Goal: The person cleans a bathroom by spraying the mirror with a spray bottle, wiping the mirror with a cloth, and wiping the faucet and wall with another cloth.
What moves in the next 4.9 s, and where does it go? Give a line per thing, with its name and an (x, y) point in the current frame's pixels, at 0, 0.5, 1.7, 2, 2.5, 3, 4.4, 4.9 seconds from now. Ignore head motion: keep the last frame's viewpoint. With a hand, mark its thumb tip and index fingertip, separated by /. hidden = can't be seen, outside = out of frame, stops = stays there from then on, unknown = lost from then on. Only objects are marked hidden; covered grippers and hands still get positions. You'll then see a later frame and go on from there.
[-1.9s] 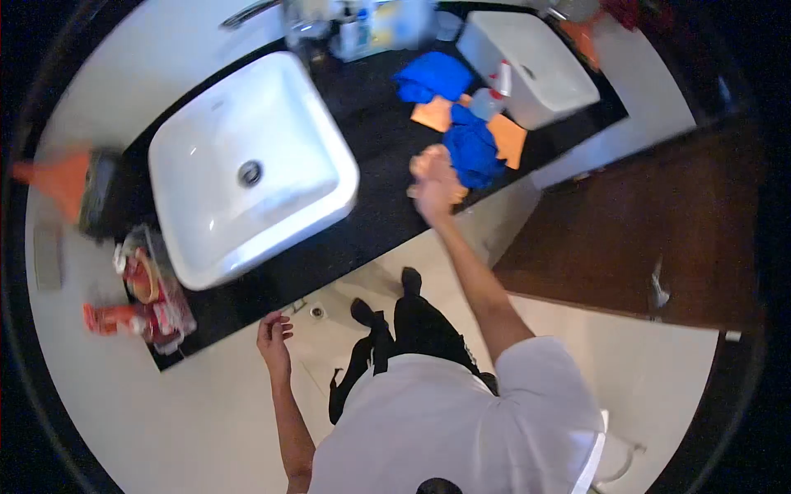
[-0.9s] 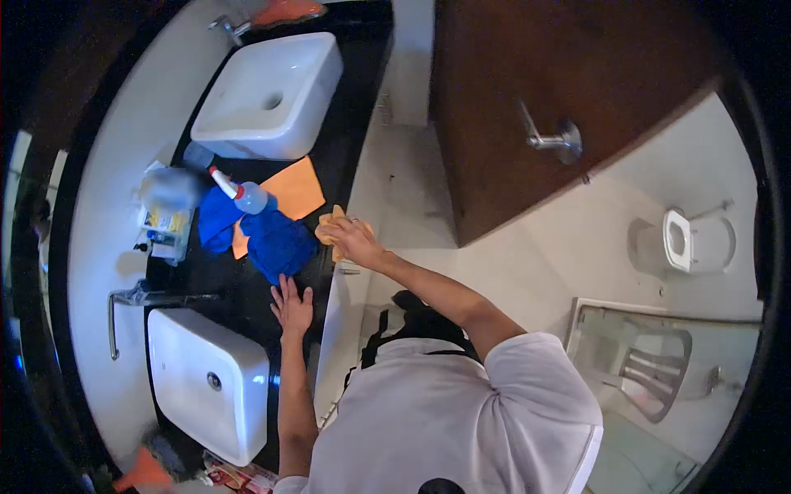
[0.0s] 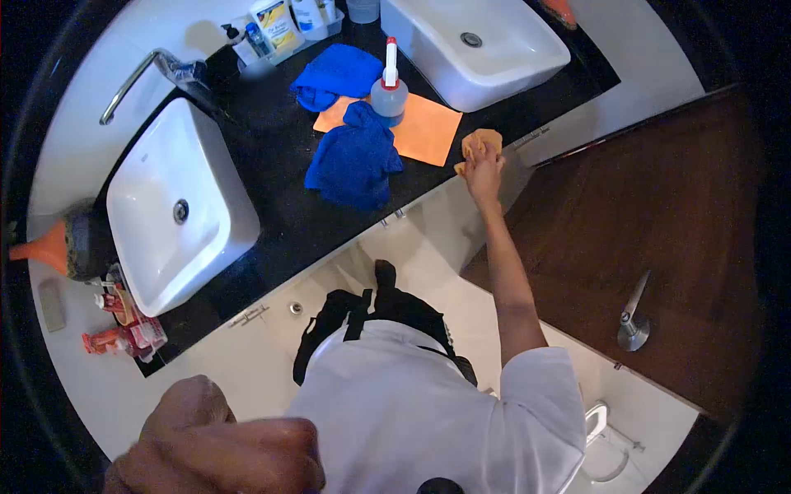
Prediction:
crumpled orange cloth: (481, 144) (443, 168) (396, 143) (414, 145) (312, 243) (374, 127) (318, 265) (376, 176)
flat folded orange cloth: (418, 128) (418, 128) (418, 128) (368, 117) (318, 193) (323, 108) (339, 207) (344, 155)
spray bottle: (389, 94) (389, 94) (387, 91) (422, 104) (283, 217) (384, 83) (301, 229) (383, 136)
blue towels: (350, 142) (350, 142) (329, 108) (310, 93) (322, 104) (186, 82) (153, 261) (171, 259)
right hand: (469, 160)/(473, 142) (429, 186)/(432, 166) (371, 114)/(406, 80) (400, 120)/(427, 94) (295, 236)/(283, 201) (366, 100)/(385, 80) (306, 253)/(306, 216) (367, 151)/(384, 129)

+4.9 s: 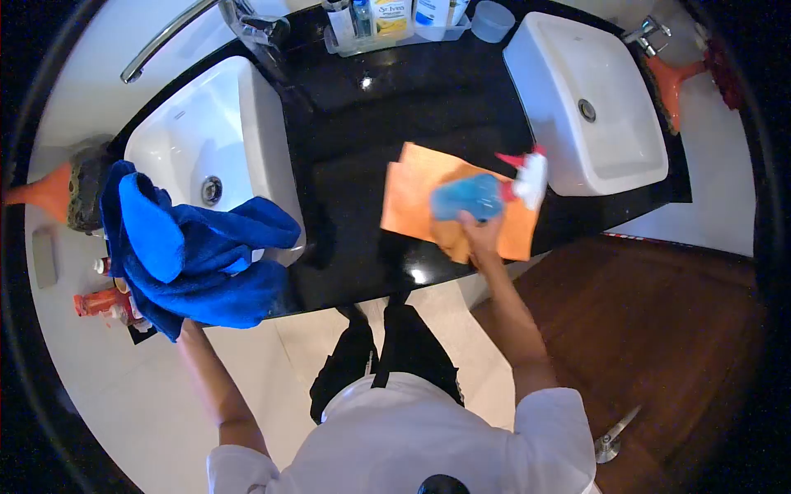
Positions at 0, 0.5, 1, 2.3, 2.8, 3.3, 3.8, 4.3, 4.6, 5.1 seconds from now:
crumpled orange cloth: (455, 241) (367, 116) (472, 120) (498, 252) (495, 267) (546, 379) (641, 408) (604, 281) (469, 120) (288, 16)
flat folded orange cloth: (423, 195) (428, 106) (507, 132) (500, 163) stops
spray bottle: (476, 198) (384, 68) (515, 100) (512, 135) stops
blue towels: (192, 253) (200, 296) (220, 275) (403, 118) stops
left hand: (152, 268)/(133, 256) (173, 318)/(141, 313) (182, 300)/(156, 291) (370, 90)/(376, 94) (348, 78)/(340, 86) (230, 256)/(225, 240) (223, 265)/(230, 259) (230, 298)/(222, 280) (243, 324)/(245, 296) (249, 332)/(259, 306)
right hand: (456, 211)/(479, 190) (360, 86)/(393, 64) (483, 95)/(523, 97) (516, 226)/(526, 216) (516, 240)/(516, 232) (565, 373)/(563, 361) (669, 405)/(663, 401) (618, 255)/(610, 236) (416, 78)/(409, 44) (224, 37)/(242, 19)

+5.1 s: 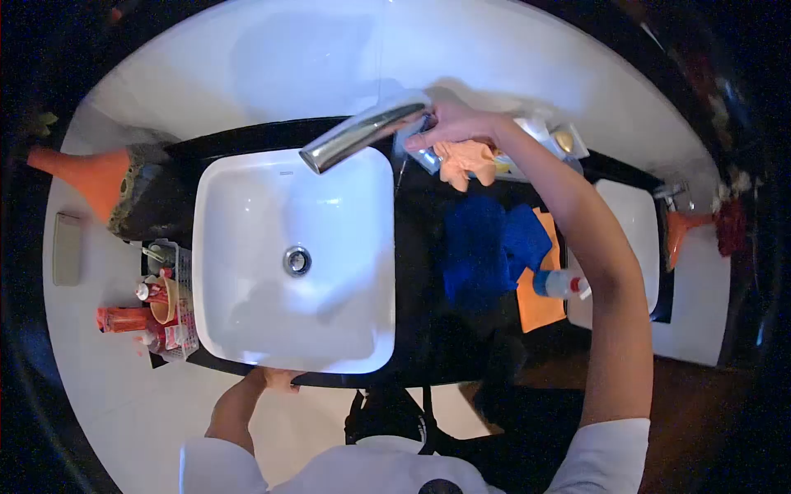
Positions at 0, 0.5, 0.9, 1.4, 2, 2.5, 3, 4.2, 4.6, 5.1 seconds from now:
crumpled orange cloth: (466, 162) (456, 155) (455, 160) (445, 167) (443, 165) (531, 105) hidden hidden hidden hidden
left hand: (294, 388)/(309, 367) (297, 373)/(307, 350) (293, 358)/(298, 333) (298, 365)/(296, 340) (312, 360)/(292, 345) (556, 93)/(519, 126) unknown
right hand: (407, 152)/(405, 120) (407, 137)/(402, 110) (410, 131)/(405, 112) (401, 131)/(410, 105) (409, 118)/(417, 102) (548, 57)/(512, 57) unknown

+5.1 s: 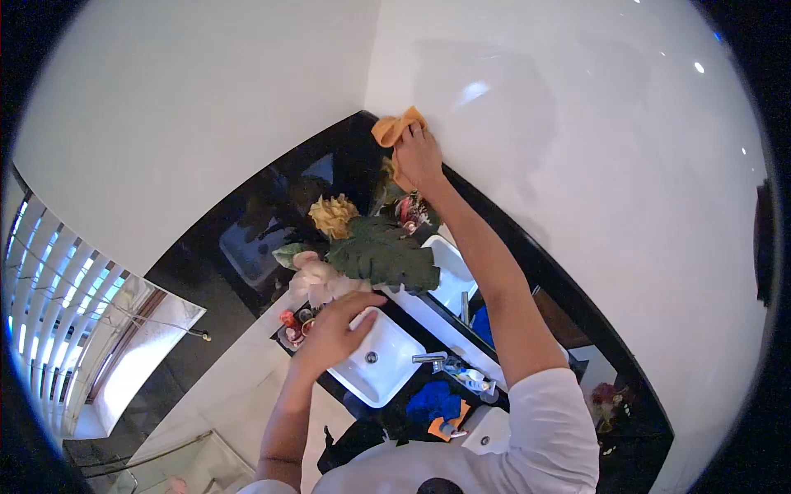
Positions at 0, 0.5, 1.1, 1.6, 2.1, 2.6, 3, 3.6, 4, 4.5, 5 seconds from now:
crumpled orange cloth: (398, 130) (352, 164) (351, 131) (370, 27) (473, 202) (639, 147) (483, 172) (480, 196) (633, 357) (633, 348) (685, 342)
left hand: (376, 317)/(382, 304) (331, 308)/(335, 299) (323, 329)/(328, 321) (357, 317)/(363, 310) (383, 329)/(389, 319) (429, 329)/(437, 322) (385, 334)/(392, 327) (410, 342)/(417, 337) (507, 356)/(514, 350) (606, 343)/(619, 332) (608, 341)/(617, 332)
right hand: (399, 149)/(399, 135) (361, 178)/(359, 173) (362, 147)/(364, 129) (359, 70)/(362, 44) (487, 232)/(485, 211) (589, 142)/(605, 133) (481, 197)/(483, 180) (468, 210)/(463, 192) (629, 366)/(636, 356) (626, 361)/(641, 356) (674, 339)/(689, 338)

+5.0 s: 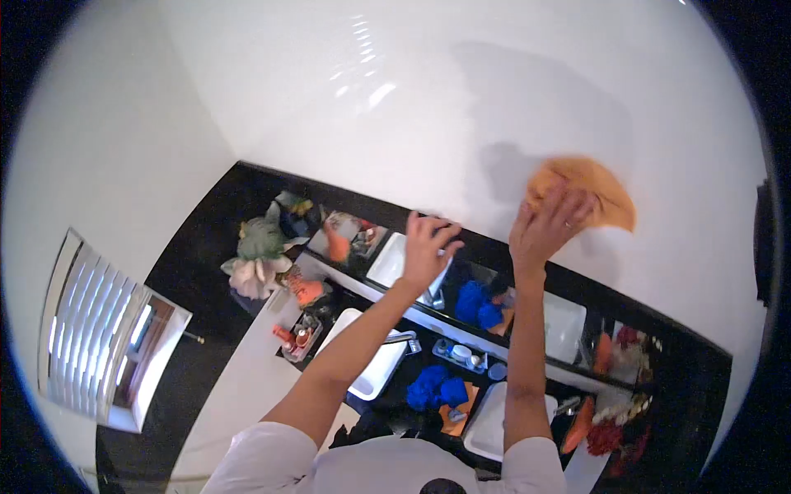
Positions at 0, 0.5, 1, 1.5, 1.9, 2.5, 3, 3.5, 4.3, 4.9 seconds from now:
crumpled orange cloth: (581, 193) (311, 121) (570, 105) (410, 146) (522, 77) hidden (416, 182) (704, 323) (721, 353) (667, 315)
left hand: (459, 243)/(458, 228) (454, 241)/(454, 221) (457, 243)/(455, 226) (458, 246)/(454, 228) (456, 247)/(455, 231) (459, 246)/(455, 230) (447, 246)/(449, 231) (478, 257)/(476, 237) (610, 321)/(638, 315) (616, 335)/(655, 317)
right hand: (547, 196)/(587, 184) (315, 154)/(310, 138) (533, 118)/(553, 100) (388, 166)/(382, 153) (482, 74)/(483, 55) unknown

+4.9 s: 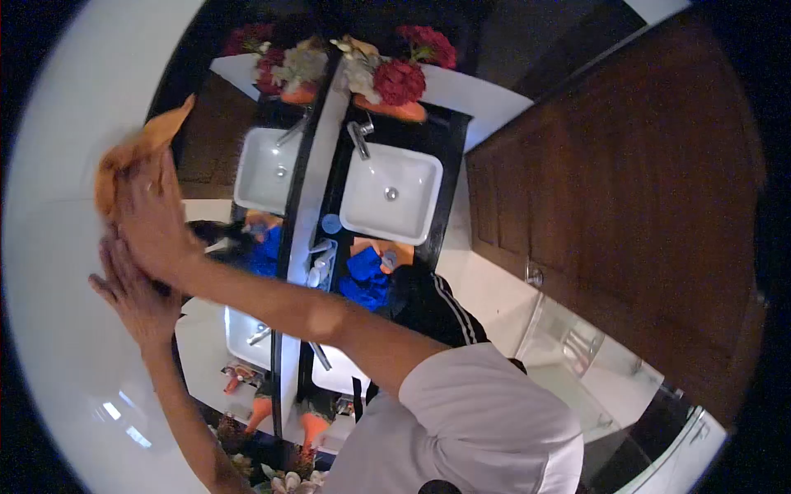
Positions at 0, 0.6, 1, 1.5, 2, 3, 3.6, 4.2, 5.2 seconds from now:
crumpled orange cloth: (136, 161) (145, 184) (168, 98) outside outside outside hidden hidden hidden
left hand: (174, 265)/(121, 235) (175, 267)/(126, 241) (162, 277)/(117, 239) (154, 157)/(132, 120) (156, 155)/(129, 123) (157, 161)/(128, 130) (157, 169)/(131, 134) (157, 171)/(130, 133) (156, 165)/(131, 127)
right hand: (121, 206)/(128, 160) (130, 238)/(128, 192) (150, 118)/(161, 80) outside outside outside unknown

